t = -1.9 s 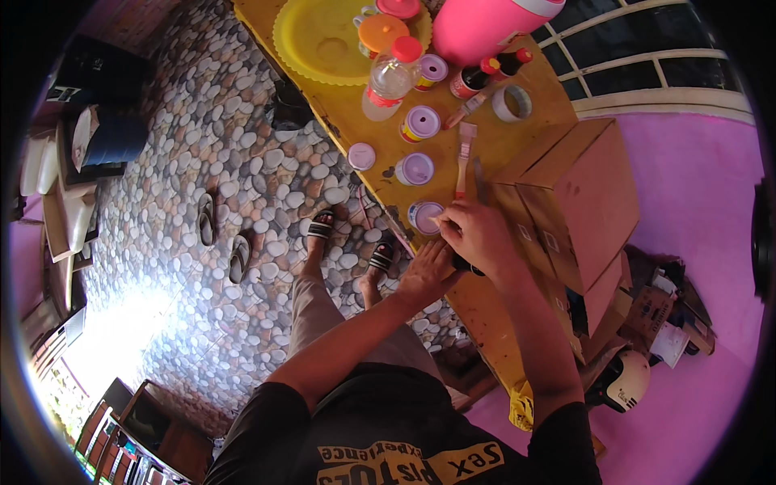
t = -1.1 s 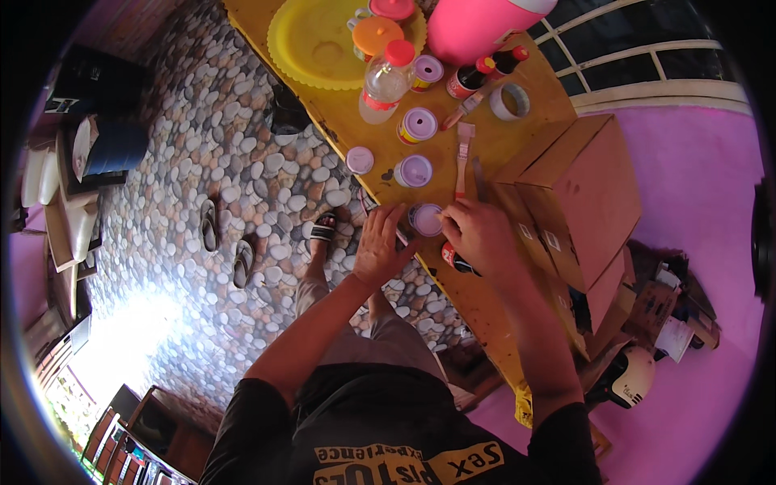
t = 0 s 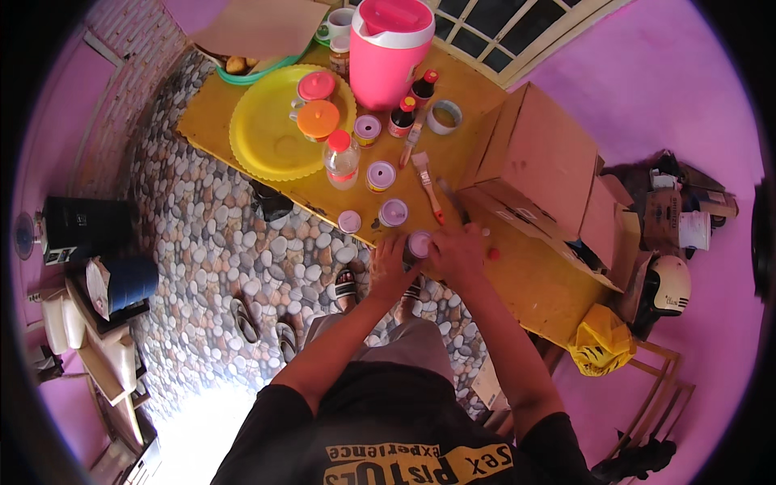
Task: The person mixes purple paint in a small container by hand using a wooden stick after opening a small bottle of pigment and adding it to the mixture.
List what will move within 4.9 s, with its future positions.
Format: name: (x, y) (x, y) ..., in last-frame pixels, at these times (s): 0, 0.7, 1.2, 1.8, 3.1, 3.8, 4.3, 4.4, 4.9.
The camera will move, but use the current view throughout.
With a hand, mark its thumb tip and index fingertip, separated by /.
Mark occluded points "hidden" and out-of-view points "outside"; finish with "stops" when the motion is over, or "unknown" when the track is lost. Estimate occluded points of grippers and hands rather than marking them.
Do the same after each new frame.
small container of purple paint: (420, 245) (420, 245) (420, 245) (420, 245) (419, 246) (444, 285) (455, 315) (454, 326) (449, 367)
flat wooden stirring stick: hidden hidden hidden hidden (425, 236) (450, 266) (495, 298) (500, 304) (481, 367)
left hand: (420, 263)/(406, 232) (333, 319)/(329, 307) (381, 290)/(383, 293) (392, 328)/(387, 327) (428, 249)/(405, 231) (453, 278)/(426, 258) (465, 302)/(430, 273) (466, 308)/(428, 278) (464, 339)/(424, 306)
right hand: (434, 245)/(436, 242) (428, 247)/(431, 246) (429, 244)/(433, 243) (431, 230)/(434, 228) (431, 235)/(434, 233) (470, 253)/(474, 244) (533, 285)/(539, 278) (541, 292)/(548, 287) (508, 361)/(522, 357)

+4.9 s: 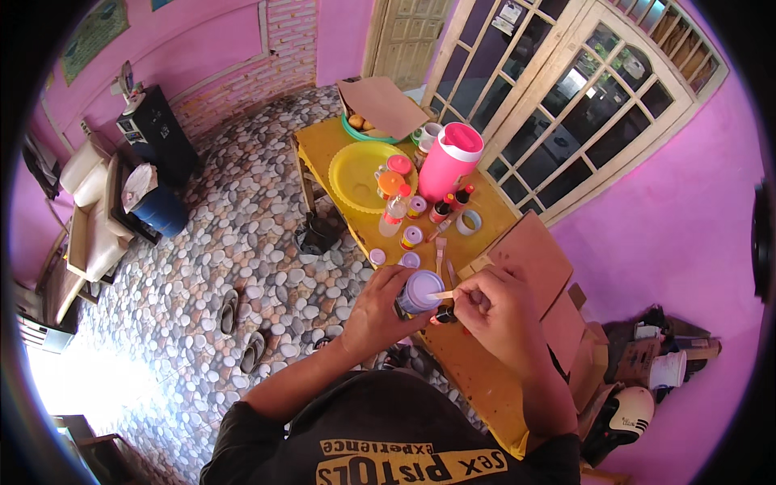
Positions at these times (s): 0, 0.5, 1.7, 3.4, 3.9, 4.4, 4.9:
left hand: (432, 312)/(417, 271) (425, 325)/(417, 281) (426, 322)/(420, 282) (427, 325)/(422, 285) (428, 323)/(422, 284) (426, 328)/(423, 283) (425, 328)/(422, 283)
right hand: (459, 298)/(468, 295) (437, 309)/(446, 304) (439, 307)/(447, 303) (474, 296)/(479, 296) (470, 301)/(476, 300) (452, 304)/(458, 300) (448, 304)/(456, 300)

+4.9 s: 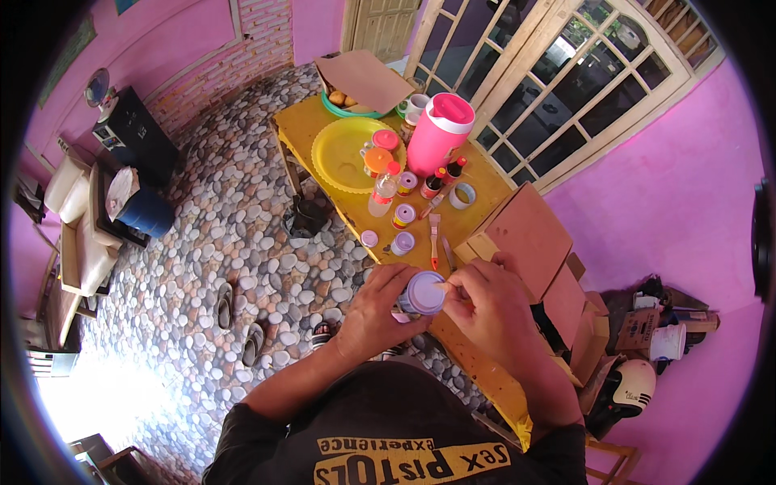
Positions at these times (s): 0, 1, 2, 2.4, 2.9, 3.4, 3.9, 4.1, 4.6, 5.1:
small container of purple paint: (424, 293) (424, 295) (427, 293) (429, 293) (428, 297) (422, 297) (410, 295) (407, 293) (407, 287) (407, 282)
flat wooden stirring stick: (441, 285) (442, 283) (471, 287) (450, 294) (443, 280) (439, 273) (421, 275) (415, 275) stops
left hand: (426, 319)/(420, 272) (426, 319)/(420, 272) (431, 316)/(422, 274) (432, 315)/(423, 272) (431, 323)/(423, 275) (428, 317)/(422, 276) (417, 315)/(409, 277) (414, 310)/(407, 276) (413, 299)/(405, 272) (413, 293)/(405, 270)
right hand: (450, 295)/(459, 291) (451, 293)/(459, 291) (505, 285)/(515, 285) (473, 296)/(486, 294) (454, 281)/(461, 277) (480, 266)/(481, 250) (479, 305)/(483, 302) (469, 303)/(476, 295) (462, 297)/(467, 287) (464, 302)/(468, 299)

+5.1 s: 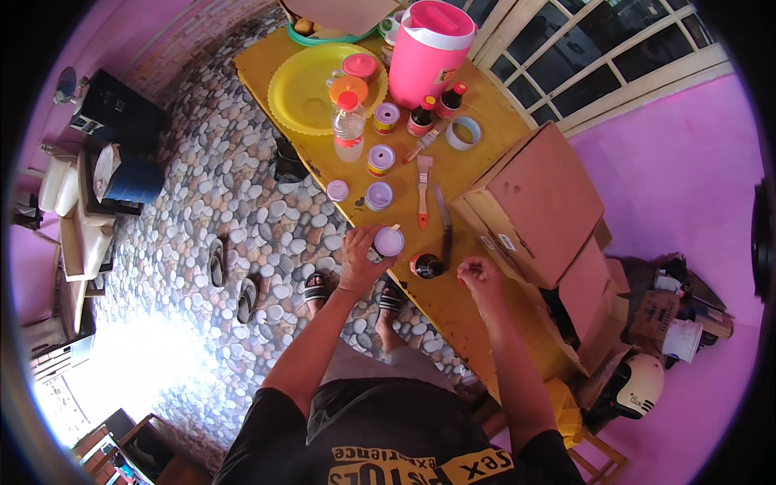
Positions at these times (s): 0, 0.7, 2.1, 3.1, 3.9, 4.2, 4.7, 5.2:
small container of purple paint: (388, 242) (395, 239) (395, 240) (396, 242) (396, 242) (398, 241) (397, 243) (368, 256)
flat wooden stirring stick: (395, 228) (403, 225) (403, 224) (404, 227) (406, 226) (407, 226) (407, 227) (378, 255)
small red bottle cap: (462, 279) (462, 279) (462, 279) (462, 279) (441, 271) (438, 273) hidden hidden
small translucent bottle stopper: (463, 270) (447, 273) hidden (444, 275) hidden hidden hidden hidden
left hand: (395, 256)/(385, 229) (401, 251)/(390, 226) (402, 253)/(391, 225) (402, 254)/(391, 227) (404, 256)/(388, 221) (403, 256)/(390, 222) (400, 259)/(391, 225) (378, 283)/(362, 233)
right hand: (461, 268)/(466, 264) (446, 275)/(453, 270) (449, 232)/(437, 253) (478, 260)/(478, 260) (443, 282)/(446, 262) (440, 281)/(442, 261) (427, 250)/(437, 225) (389, 262)/(389, 254)

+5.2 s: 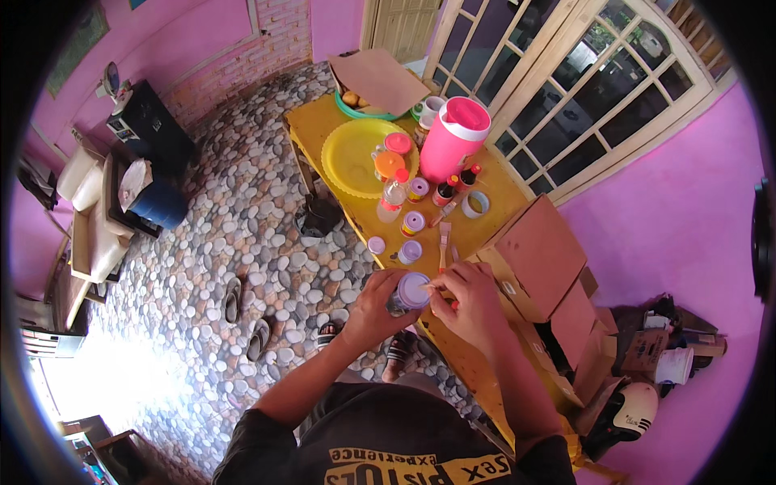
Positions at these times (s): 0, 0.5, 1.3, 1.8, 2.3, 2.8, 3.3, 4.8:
small container of purple paint: (413, 291) (386, 293) (375, 303) (386, 305) (389, 302) (395, 301) (397, 303) (402, 313)
flat wooden stirring stick: (427, 286) (397, 291) (376, 296) (385, 299) (390, 298) (397, 299) (402, 295) (405, 318)
left hand: (419, 312)/(410, 274) (391, 316)/(385, 272) (377, 326)/(375, 281) (388, 330)/(383, 283) (395, 327)/(388, 282) (398, 325)/(393, 279) (402, 330)/(396, 280) (405, 339)/(398, 290)
right hand: (434, 291)/(435, 285) (403, 301)/(403, 295) (391, 305)/(391, 300) (399, 309)/(399, 304) (406, 306)/(408, 302) (411, 306)/(415, 301) (415, 304)/(419, 299) (416, 329)/(418, 322)

